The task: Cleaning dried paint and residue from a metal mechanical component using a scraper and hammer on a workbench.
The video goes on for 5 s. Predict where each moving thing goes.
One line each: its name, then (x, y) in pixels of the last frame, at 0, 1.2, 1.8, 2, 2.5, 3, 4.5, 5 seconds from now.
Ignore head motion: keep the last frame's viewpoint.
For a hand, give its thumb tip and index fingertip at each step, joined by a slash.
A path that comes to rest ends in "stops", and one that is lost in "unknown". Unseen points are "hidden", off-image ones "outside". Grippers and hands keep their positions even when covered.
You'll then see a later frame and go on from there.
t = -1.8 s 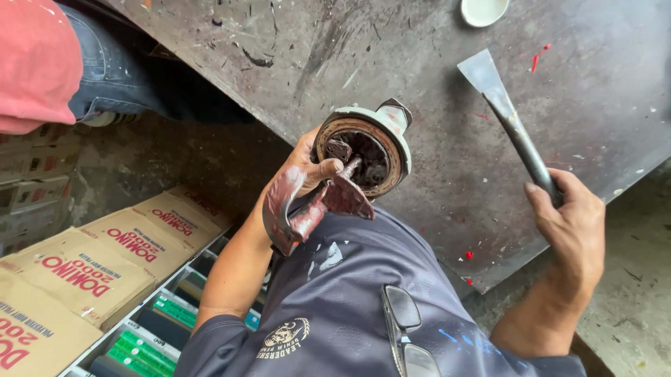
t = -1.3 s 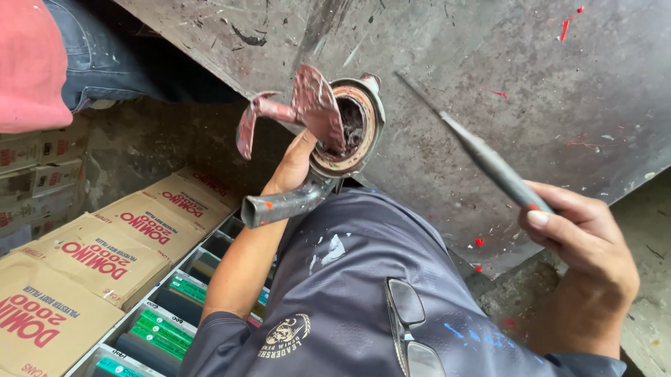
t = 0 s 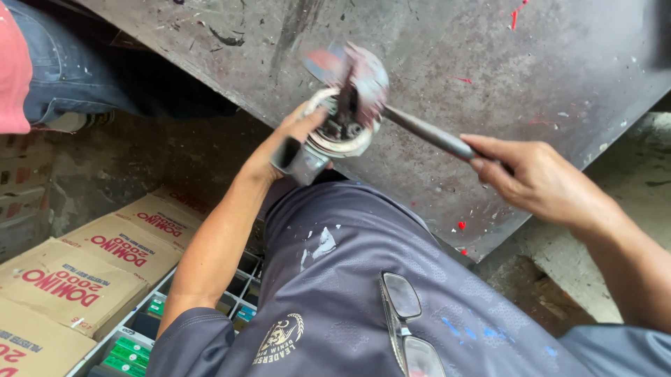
metal paint mixing lid with stirrer paddle: (339, 117) (352, 147) (350, 138) (350, 137) (353, 139) (355, 87) (280, 83) (286, 108)
metal scraper with tubular handle: (425, 130) (389, 137) (408, 138) (413, 138) (400, 144) (461, 112) (438, 126) (435, 148)
left hand: (326, 110)/(337, 105) (350, 151)/(348, 120) (344, 147)/(347, 108) (344, 145)/(347, 104) (348, 149)/(352, 105) (353, 106)/(355, 46) (291, 85)/(262, 57) (267, 98)/(307, 115)
right hand: (478, 163)/(456, 142) (389, 159)/(387, 153) (402, 151)/(404, 149) (412, 147)/(413, 144) (398, 164)/(397, 147) (454, 119)/(456, 116) (504, 84)/(503, 80) (439, 157)/(442, 140)

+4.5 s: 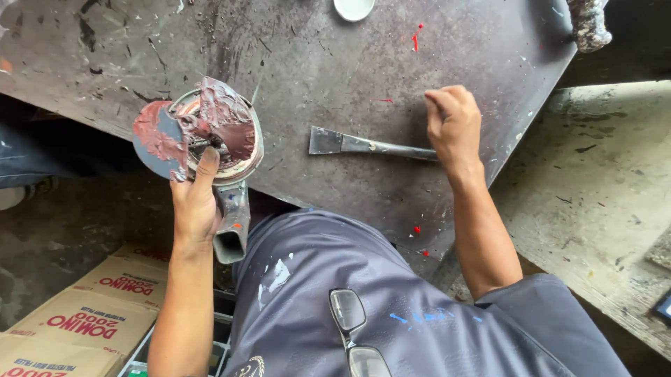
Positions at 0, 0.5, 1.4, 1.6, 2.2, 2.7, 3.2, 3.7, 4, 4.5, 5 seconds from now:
metal paint mixing lid with stirrer paddle: (213, 141) (227, 160) (217, 169) (232, 165) (264, 171) (299, 178) (301, 174) (287, 165) (283, 157) (270, 148) (277, 138)
metal scraper with tubular handle: (377, 147) (379, 167) (378, 152) (374, 155) (371, 151) (349, 116) (355, 94) (348, 103) (342, 113) (344, 124) (361, 135)
left hand: (223, 143)/(191, 120) (206, 155)/(250, 161) (201, 175)/(230, 163) (216, 175)/(244, 168) (252, 173)/(281, 176) (288, 172)/(301, 160) (292, 184)/(299, 167) (278, 174)/(271, 144) (281, 165)/(263, 130) (270, 162)/(243, 122) (281, 147)/(250, 101)
right hand: (425, 100)/(423, 97) (384, 175)/(383, 160) (382, 168)/(378, 155) (378, 172)/(372, 157) (374, 168)/(369, 150) (325, 165)/(348, 109) (329, 151)/(353, 93) (326, 160)/(346, 103) (330, 154)/(343, 110) (334, 145)/(337, 114) (336, 164)/(349, 140)

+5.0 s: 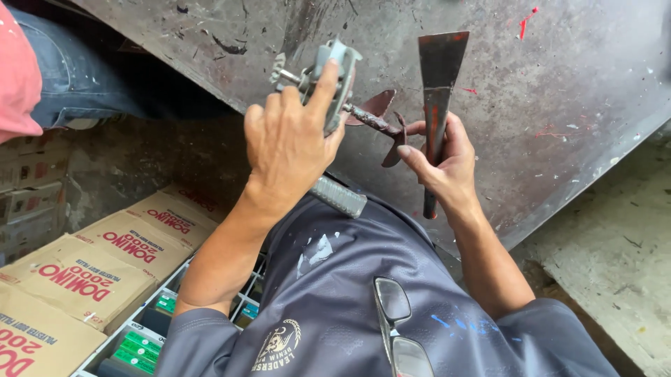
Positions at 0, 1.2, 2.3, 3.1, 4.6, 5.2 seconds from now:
metal paint mixing lid with stirrer paddle: (346, 107) (403, 60) (396, 54) (397, 64) (404, 59) (396, 66)
metal scraper with tubular handle: (435, 120) (450, 100) (459, 130) (468, 157) (468, 175) (458, 178)
left hand: (347, 117)/(329, 61) (382, 43)/(400, 17) (378, 105)/(377, 102) (398, 123)/(386, 108) (395, 155)/(385, 149) (411, 158)/(392, 148)
right hand: (401, 147)/(420, 124) (428, 114)/(440, 93) (450, 136)/(461, 106) (462, 180)/(446, 149) (426, 162)/(417, 145) (431, 165)/(413, 135)

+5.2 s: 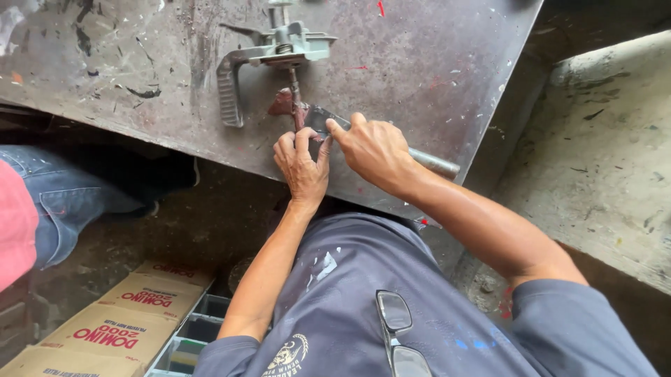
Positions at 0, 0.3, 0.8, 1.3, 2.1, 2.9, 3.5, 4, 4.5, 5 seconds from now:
metal paint mixing lid with stirrer paddle: (289, 65) (281, 66) (282, 73) (281, 76) (285, 63) (291, 66) stops
metal scraper with tubular handle: (380, 145) (378, 138) (376, 140) (369, 147) (397, 143) (379, 144) (367, 160) (356, 161) (353, 160) (352, 151)
left hand: (333, 139)/(314, 136) (332, 137)/(316, 135) (329, 141)/(318, 139) (329, 143)/(317, 140) (320, 141)/(310, 139) (313, 147)/(307, 144) (316, 150)/(307, 145) (318, 150)/(307, 144) (317, 150)/(308, 143) (301, 149)/(297, 144)
right hand: (352, 140)/(330, 121) (349, 136)/(329, 116) (336, 130)/(332, 122) (337, 135)/(324, 123) (350, 137)/(341, 127) (335, 142)/(326, 129) (329, 147)/(323, 130) (323, 148)/(320, 131) (322, 148)/(319, 133) (344, 161)/(335, 130)

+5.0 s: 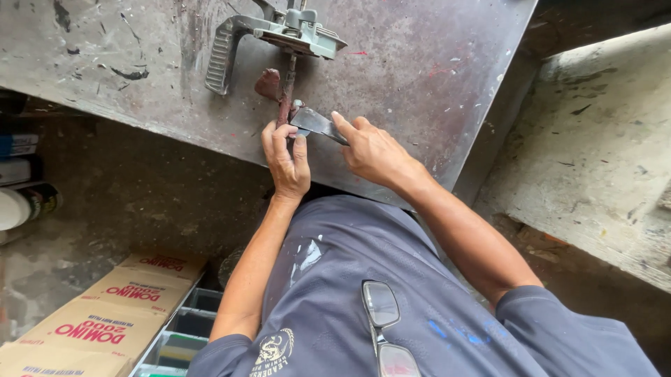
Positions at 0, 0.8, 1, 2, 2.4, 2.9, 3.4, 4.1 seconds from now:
metal paint mixing lid with stirrer paddle: (291, 52) (292, 45) (294, 46) (300, 45) (321, 56) (322, 63) (324, 61) (328, 74)
metal scraper with tubular handle: (351, 139) (356, 139) (368, 140) (381, 146) stops
left hand: (300, 137)/(295, 131) (286, 124)/(288, 121) (282, 121)/(283, 117) (327, 118)/(310, 112) (331, 133)/(314, 119) (316, 132)/(322, 136) (326, 141)/(326, 145) (322, 141)/(328, 141)
right hand: (343, 149)/(334, 118) (386, 167)/(371, 138) (406, 173)/(392, 145) (411, 184)/(402, 152) (421, 186)/(408, 160) (412, 188)/(403, 165) (409, 191)/(398, 170) (408, 188)/(396, 166)

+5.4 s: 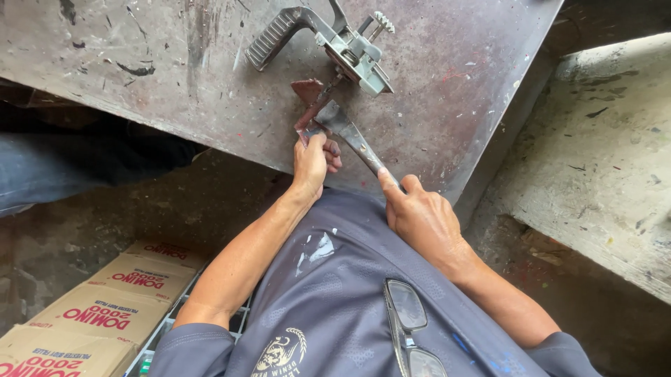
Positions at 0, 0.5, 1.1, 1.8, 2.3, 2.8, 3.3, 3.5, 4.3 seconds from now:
metal paint mixing lid with stirrer paddle: (340, 69) (339, 63) (335, 62) (330, 55) stops
metal scraper with tubular handle: (368, 155) (360, 154) (346, 173) (350, 169) (360, 160) (352, 158) (349, 171) (351, 172) (360, 164)
left hand: (323, 139)/(331, 137) (325, 137)/(336, 141) (324, 135)/(324, 140) (322, 129)/(328, 137) (321, 132)/(332, 142) (322, 129)/(328, 137) stops
right hand: (393, 203)/(381, 175) (383, 202)/(370, 173) (350, 208)/(346, 181) (354, 198)/(348, 180) (373, 204)/(362, 190) (364, 198)/(357, 160) (351, 202)/(352, 169) (352, 205)/(351, 173) (376, 208)/(369, 175)

